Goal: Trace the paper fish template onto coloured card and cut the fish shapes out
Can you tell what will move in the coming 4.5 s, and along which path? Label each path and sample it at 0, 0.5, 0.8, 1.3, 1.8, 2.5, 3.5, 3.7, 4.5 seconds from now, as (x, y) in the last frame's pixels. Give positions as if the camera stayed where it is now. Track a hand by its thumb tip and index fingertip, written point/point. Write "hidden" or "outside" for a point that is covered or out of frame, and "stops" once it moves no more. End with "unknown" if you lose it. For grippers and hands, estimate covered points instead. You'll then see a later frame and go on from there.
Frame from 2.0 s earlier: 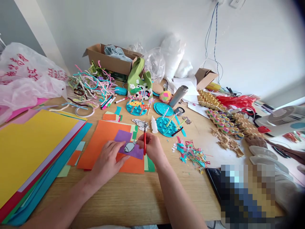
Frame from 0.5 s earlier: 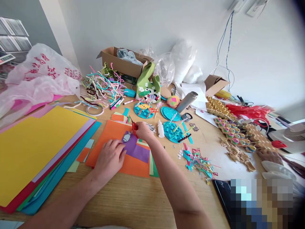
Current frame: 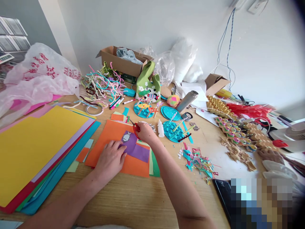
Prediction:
red-handled scissors: (135, 128) (133, 128) (134, 126) (149, 136) (158, 156) (149, 169) (149, 169) (149, 169) (159, 163)
purple card piece: (135, 148) (135, 148) (135, 148) (134, 156) (134, 170) (132, 171) (133, 171) (133, 168) (133, 168)
round paper fish template: (126, 137) (126, 137) (126, 137) (133, 141) (141, 154) stops
left hand: (124, 152)/(127, 148) (124, 152)/(127, 148) (123, 151)/(126, 148) (122, 143)/(121, 135) (130, 154)/(134, 151) (136, 166)/(136, 165) (138, 167)/(140, 158) stops
right hand: (136, 131)/(136, 130) (135, 133)/(135, 131) (137, 133)/(135, 131) (142, 142)/(145, 140) (149, 159)/(153, 158) (155, 170)/(150, 168) (156, 172)/(152, 169) (156, 172)/(152, 170) (161, 168)/(155, 160)

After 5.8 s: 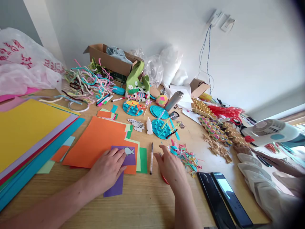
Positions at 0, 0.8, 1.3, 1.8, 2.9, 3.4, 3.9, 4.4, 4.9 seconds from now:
red-handled scissors: (164, 178) (168, 167) stops
white pen with grey grip: (152, 158) (145, 131) (134, 138) (132, 139) (146, 137) (151, 138) (158, 135) (154, 135) (149, 137)
left hand: (124, 164)/(127, 156) (129, 166)/(127, 158) (128, 170)/(127, 157) (128, 170)/(127, 158) (128, 170)/(127, 157) (117, 161)/(128, 149) (117, 163)/(126, 153) (114, 167)/(127, 155) (116, 167)/(127, 154)
right hand: (158, 155)/(159, 150) (143, 131)/(140, 131) (130, 139)/(128, 143) (129, 140)/(127, 144) (141, 139)/(139, 138) (146, 138)/(144, 138) (156, 134)/(154, 134) (152, 134)/(150, 136) (145, 136)/(144, 138)

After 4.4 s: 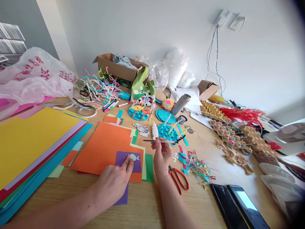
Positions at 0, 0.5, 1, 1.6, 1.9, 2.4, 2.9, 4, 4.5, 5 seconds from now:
round paper fish template: (134, 157) (134, 157) (134, 157) (134, 157) (134, 157) (134, 157) (134, 157) (134, 157) (133, 157) (142, 161)
white pen with grey grip: (160, 141) (155, 143) (154, 145) (153, 145) (149, 145) (151, 143) (156, 146) (140, 142) (137, 155) (148, 156)
left hand: (119, 174)/(132, 161) (121, 173)/(132, 160) (122, 173)/(132, 161) (122, 174)/(132, 161) (121, 174)/(132, 161) (121, 175)/(132, 161) (122, 173)/(132, 161) (128, 174)/(132, 163) (124, 170)/(127, 169) (124, 172)/(126, 173)
right hand: (158, 140)/(156, 142) (151, 142)/(150, 143) (150, 143)/(149, 145) (148, 143)/(147, 144) (144, 143)/(143, 143) (147, 142)/(145, 144) (150, 142)/(146, 140) (136, 144)/(133, 139) (135, 160)/(130, 155) (141, 164)/(140, 156)

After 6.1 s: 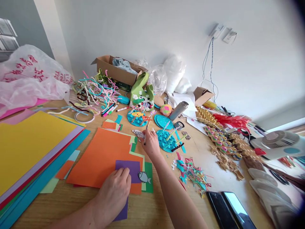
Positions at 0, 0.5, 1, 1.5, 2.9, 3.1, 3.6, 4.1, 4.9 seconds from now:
white pen with grey grip: (147, 130) (147, 128) (145, 146) (151, 164) (145, 169) (146, 168) (148, 169) (148, 171) (151, 169)
small paper fish template: (142, 139) (141, 138) (142, 142) (136, 165) stops
left hand: (122, 184)/(125, 185) (122, 184)/(124, 186) (123, 183)/(125, 185) (123, 181)/(126, 183) (127, 184)/(132, 171) (127, 184)/(132, 171) (127, 183)/(132, 171) (127, 185)/(132, 171) (127, 186)/(132, 174)
right hand: (141, 137)/(142, 134) (141, 136)/(142, 135) (142, 147)/(140, 149) (145, 164)/(142, 162) (143, 171)/(137, 167) (144, 170)/(138, 165) (147, 171)/(140, 166) (147, 173)/(139, 167) (150, 170)/(143, 166)

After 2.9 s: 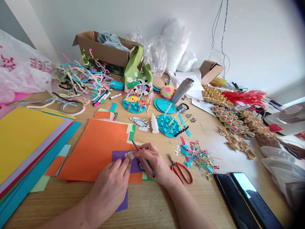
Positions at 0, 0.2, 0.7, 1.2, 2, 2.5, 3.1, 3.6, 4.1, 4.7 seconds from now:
white pen with grey grip: (143, 158) (144, 157) (147, 159) (147, 160) (151, 158) (152, 157) (148, 159) (150, 140) (137, 142) (135, 143)
right hand: (141, 161)/(134, 157) (143, 160)/(135, 155) (146, 160)/(137, 156) (146, 162)/(137, 158) (149, 159)/(141, 156) (149, 157)/(143, 154) (145, 159)/(139, 156) (145, 140)/(140, 142) (132, 143)/(131, 148) (130, 144)/(129, 149)

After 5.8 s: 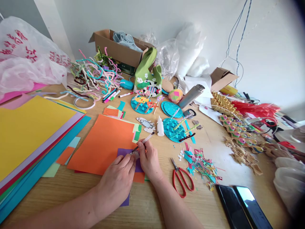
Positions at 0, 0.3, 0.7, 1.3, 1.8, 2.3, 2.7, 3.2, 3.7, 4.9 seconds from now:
white pen with grey grip: (142, 142) (144, 141) (145, 142) (145, 141) (146, 141) (147, 141) (147, 142) (148, 141) (148, 141) (153, 145)
right hand: (140, 143)/(137, 147) (140, 142)/(138, 146) (139, 145)/(138, 146) (140, 144)/(139, 145) (142, 144)/(141, 145) (142, 147)/(141, 147) (142, 147)/(140, 149) (142, 146)/(142, 149) (143, 146)/(142, 149) (144, 149)/(143, 151)

